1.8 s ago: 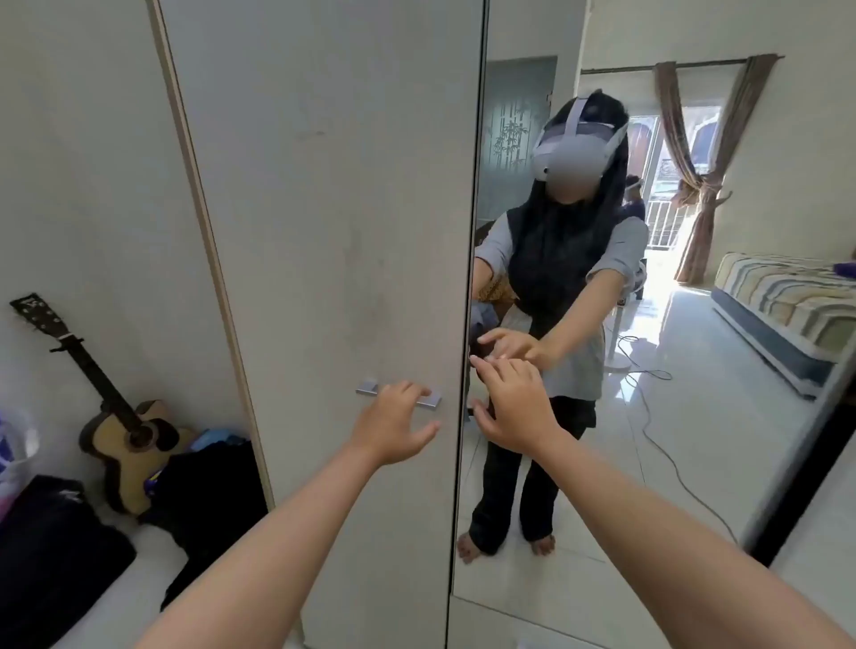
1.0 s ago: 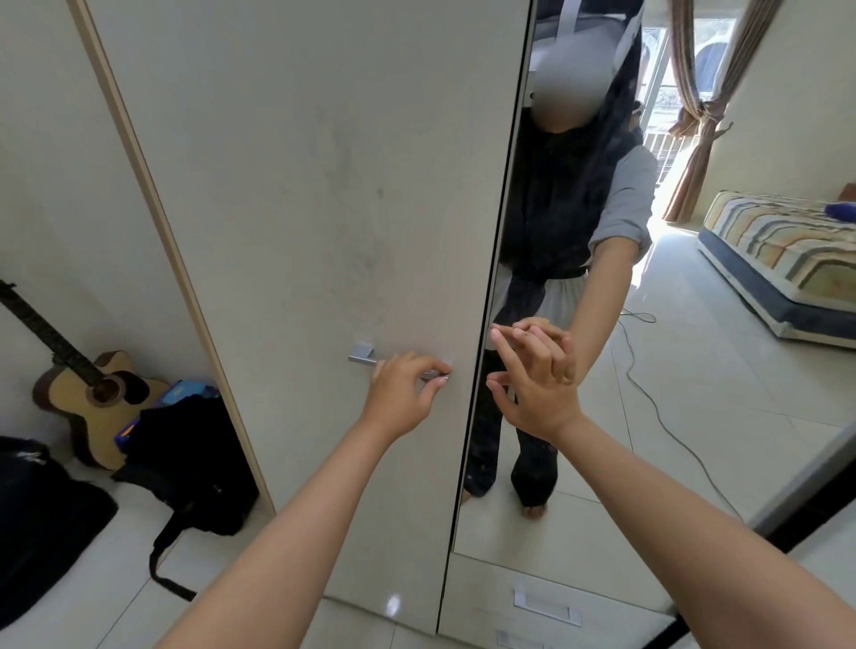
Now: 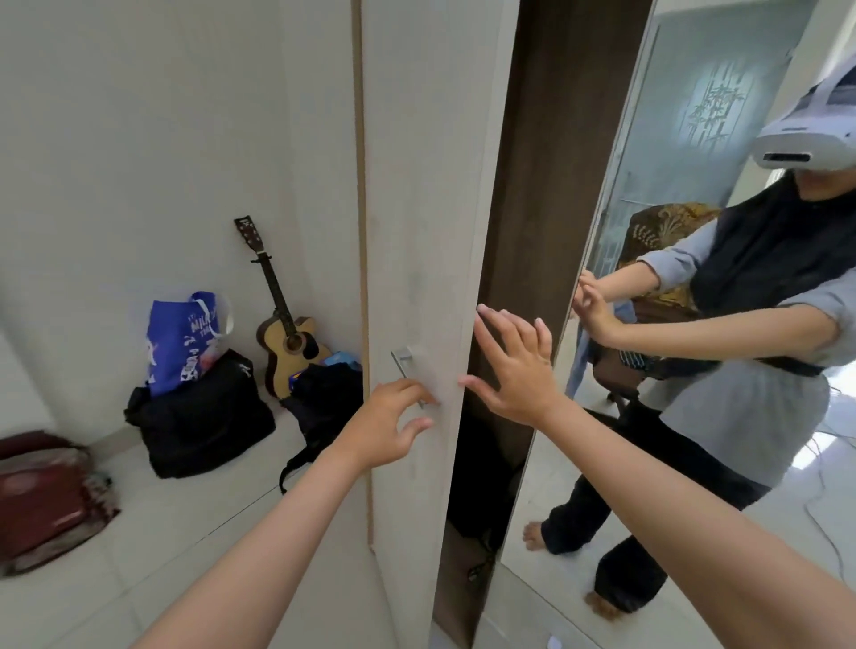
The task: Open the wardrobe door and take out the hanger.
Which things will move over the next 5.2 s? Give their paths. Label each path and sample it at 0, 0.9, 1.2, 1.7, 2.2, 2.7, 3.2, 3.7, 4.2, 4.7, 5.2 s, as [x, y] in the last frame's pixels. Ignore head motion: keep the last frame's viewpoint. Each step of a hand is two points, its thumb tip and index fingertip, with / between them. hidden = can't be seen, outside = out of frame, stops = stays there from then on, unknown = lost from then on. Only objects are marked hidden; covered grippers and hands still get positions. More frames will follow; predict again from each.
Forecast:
white wardrobe door: [421, 294] [313, 262] [271, 234] [254, 188] [258, 171] [275, 1] stops
blue plastic hanger: hidden [448, 73] [448, 73] [448, 73] [448, 73] [448, 73] [448, 73] [451, 65] [450, 62] [451, 55] [452, 36]
left hand: [431, 418]/[434, 402] [290, 416]/[256, 344] [198, 383]/[178, 314] [147, 320]/[110, 225] [159, 299]/[107, 213] [228, 236]/[195, 177] [395, 109]/[389, 50] [422, 91]/[428, 35] [411, 65]/[421, 27] [412, 61]/[422, 23] [403, 50]/[415, 9]
right hand: [458, 368]/[474, 313] [289, 371]/[278, 296] [193, 331]/[178, 240] [184, 296]/[155, 202] [176, 275]/[145, 195] [243, 205]/[243, 158] [402, 110]/[425, 66] [431, 95]/[445, 40] [425, 84]/[440, 31] [427, 75]/[441, 21] [424, 58]/[442, 3]

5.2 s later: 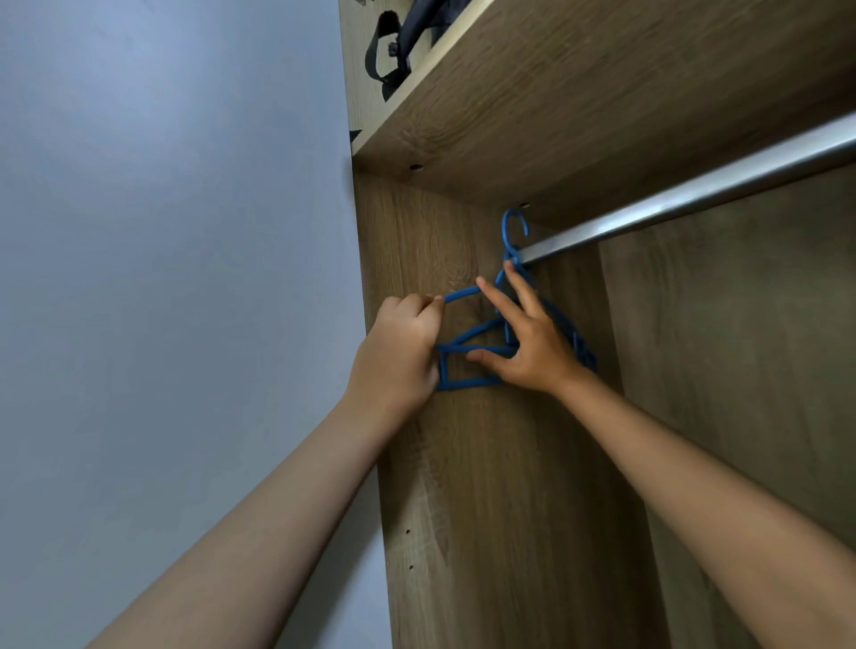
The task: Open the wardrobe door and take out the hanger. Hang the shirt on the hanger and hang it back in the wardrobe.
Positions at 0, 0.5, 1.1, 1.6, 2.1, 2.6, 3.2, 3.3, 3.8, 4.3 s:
blue plastic hanger: [506, 310] [462, 346] hidden hidden hidden hidden hidden hidden hidden hidden
left hand: [424, 348]/[436, 290] [343, 403]/[354, 338] unknown
right hand: [466, 347]/[481, 275] [401, 380]/[425, 302] unknown

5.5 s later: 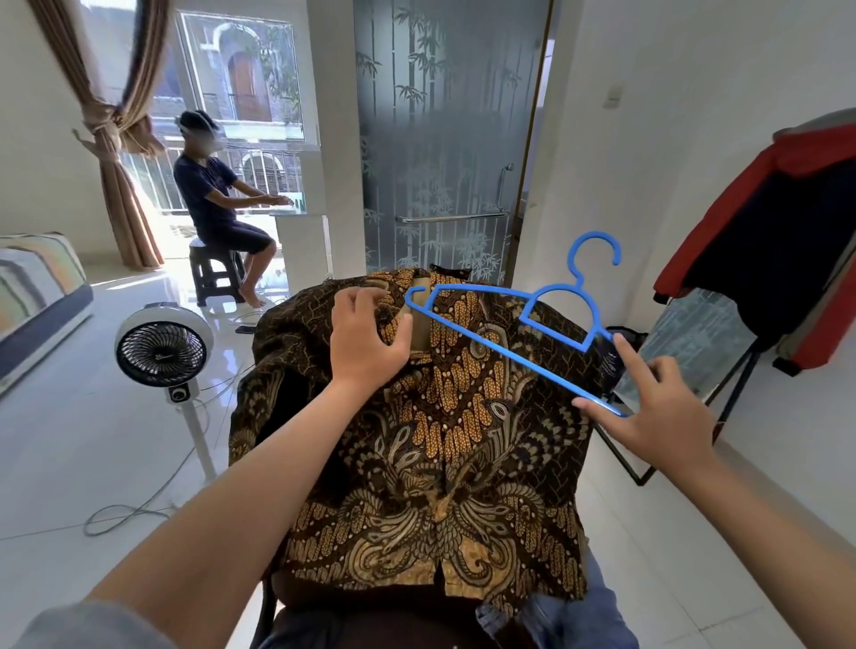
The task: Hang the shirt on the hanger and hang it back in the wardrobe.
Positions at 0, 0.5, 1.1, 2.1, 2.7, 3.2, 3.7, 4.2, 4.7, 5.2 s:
blue plastic hanger: [548, 340] [545, 329] [458, 269] [562, 251] [491, 186] [420, 232] [414, 243] [452, 229] [502, 220] [637, 271]
brown batik shirt: [428, 435] [427, 431] [434, 437] [460, 509] [423, 483] [400, 495] [406, 489] [418, 497] [451, 522] [581, 581]
left hand: [407, 317]/[382, 296] [383, 321]/[390, 296] [401, 263]/[433, 225] [503, 182]/[546, 124] [423, 125]/[460, 61] [333, 184]/[367, 138] [327, 190]/[357, 152] [382, 192]/[412, 166] [419, 174]/[464, 120] [500, 198]/[566, 114]
right hand: [576, 405]/[608, 347] [578, 389]/[607, 334] [491, 334]/[519, 255] [599, 345]/[673, 199] [517, 388]/[511, 326] [577, 345]/[598, 301] [628, 356]/[638, 301] [627, 355]/[636, 277] [667, 205]/[681, 153] [684, 189]/[704, 143]

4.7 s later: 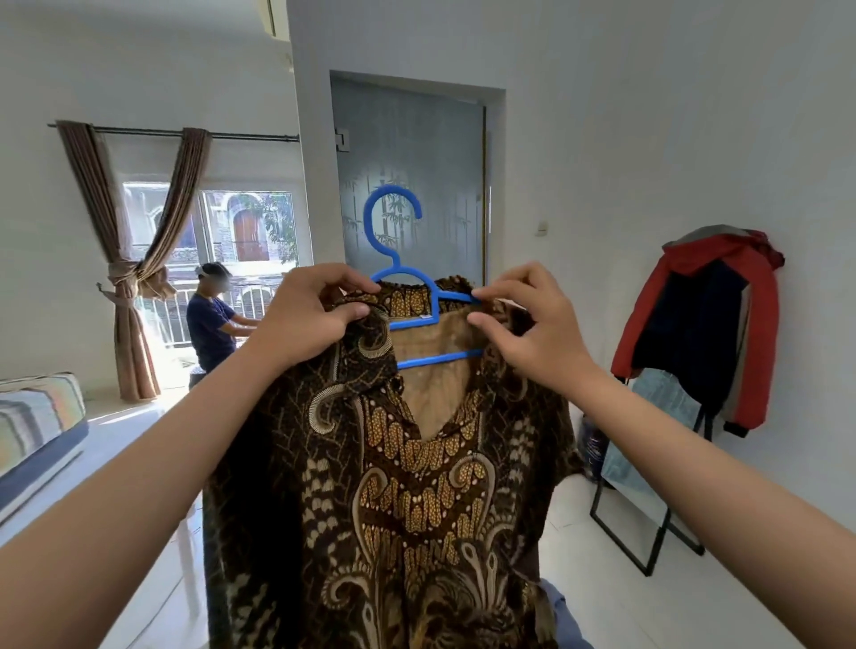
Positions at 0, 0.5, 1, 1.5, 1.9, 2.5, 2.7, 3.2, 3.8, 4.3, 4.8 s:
blue plastic hanger: [405, 325] [456, 340] [499, 381] [483, 402] [364, 415] [399, 599] hidden hidden hidden hidden hidden
brown batik shirt: [395, 482] [456, 492] [516, 531] [514, 574] [342, 639] outside hidden hidden hidden hidden hidden
left hand: [368, 309]/[381, 290] [398, 317]/[409, 289] [449, 357]/[467, 320] [422, 395]/[446, 367] [290, 400]/[298, 371] [270, 486]/[233, 472] unknown
right hand: [475, 313]/[477, 292] [471, 307]/[467, 292] [508, 347]/[503, 332] [498, 364]/[487, 345] [460, 377]/[460, 346] [617, 634]/[601, 455] unknown

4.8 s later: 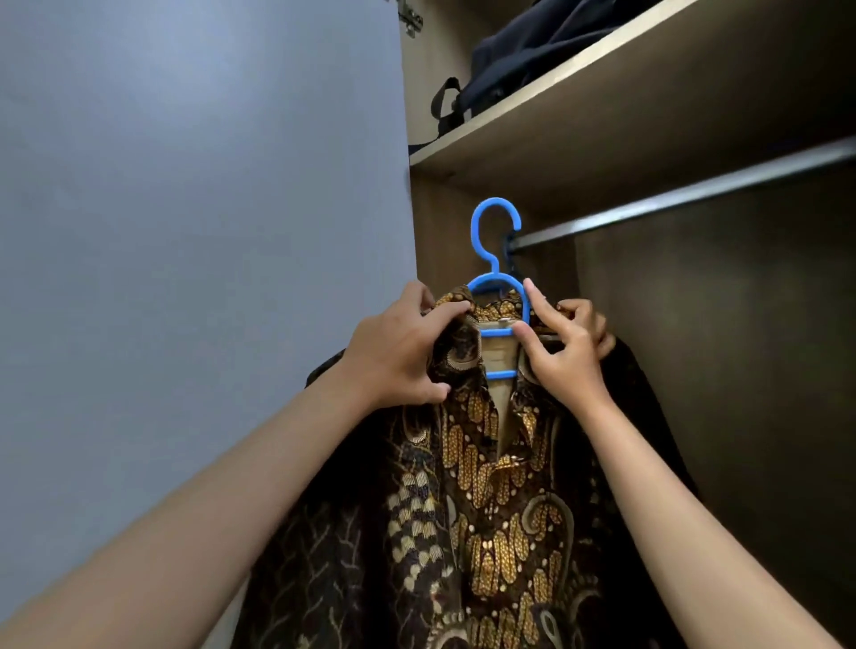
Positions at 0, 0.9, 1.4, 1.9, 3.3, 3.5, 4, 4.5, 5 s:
blue plastic hanger: [498, 332] [549, 282] [549, 291] [559, 268] [606, 283] [605, 285] [601, 285] [596, 282] [604, 293]
blue plastic hanger: [511, 257] [511, 257] [511, 257] [511, 257] [523, 309] [519, 308] [521, 309] [527, 296] [519, 287]
brown batik shirt: [475, 488] [539, 404] [537, 407] [538, 394] [596, 413] [603, 415] [605, 417] [582, 411] [605, 423]
left hand: [450, 388]/[463, 297] [483, 331]/[486, 271] [493, 335]/[491, 278] [510, 318]/[508, 262] [494, 319]/[489, 290] [502, 341]/[491, 287] [483, 328]/[488, 280] [486, 316]/[486, 268] [485, 308]/[476, 264]
right hand: [510, 322]/[524, 283] [564, 263]/[571, 244] [561, 272]/[568, 250] [529, 295]/[538, 252] [558, 293]/[559, 285] [562, 292]/[563, 285] [559, 295]/[561, 286] [538, 283]/[543, 276] [501, 303]/[510, 250]

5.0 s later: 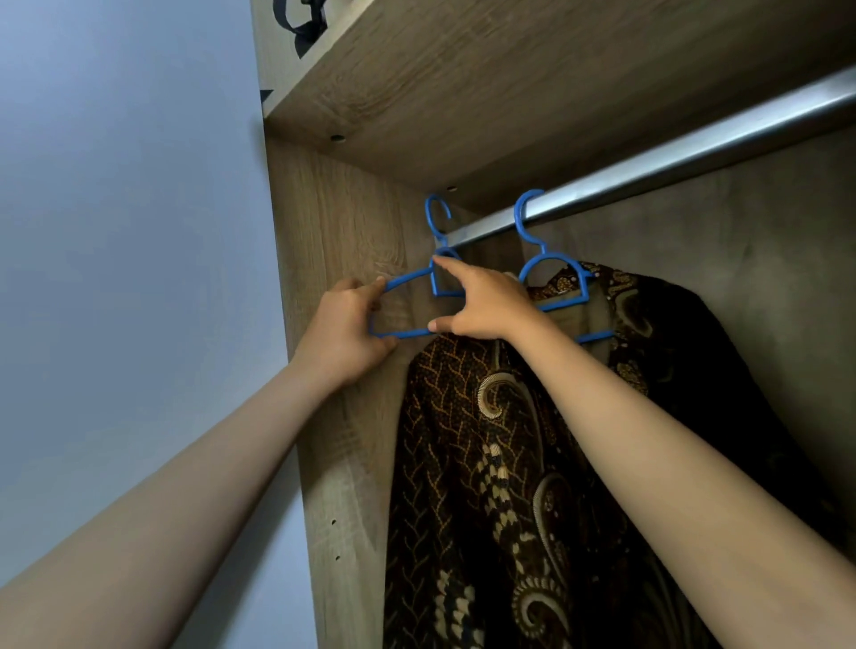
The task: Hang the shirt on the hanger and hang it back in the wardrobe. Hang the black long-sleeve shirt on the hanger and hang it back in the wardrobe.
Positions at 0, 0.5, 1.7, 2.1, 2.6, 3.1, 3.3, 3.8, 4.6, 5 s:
blue plastic hanger: [445, 298] [452, 303] [244, 298] hidden hidden hidden hidden hidden hidden hidden
left hand: [398, 332]/[383, 268] [398, 340]/[389, 274] [1, 367]/[2, 242] unknown
right hand: [426, 323]/[435, 249] [418, 350]/[427, 255] [151, 379]/[211, 212] unknown

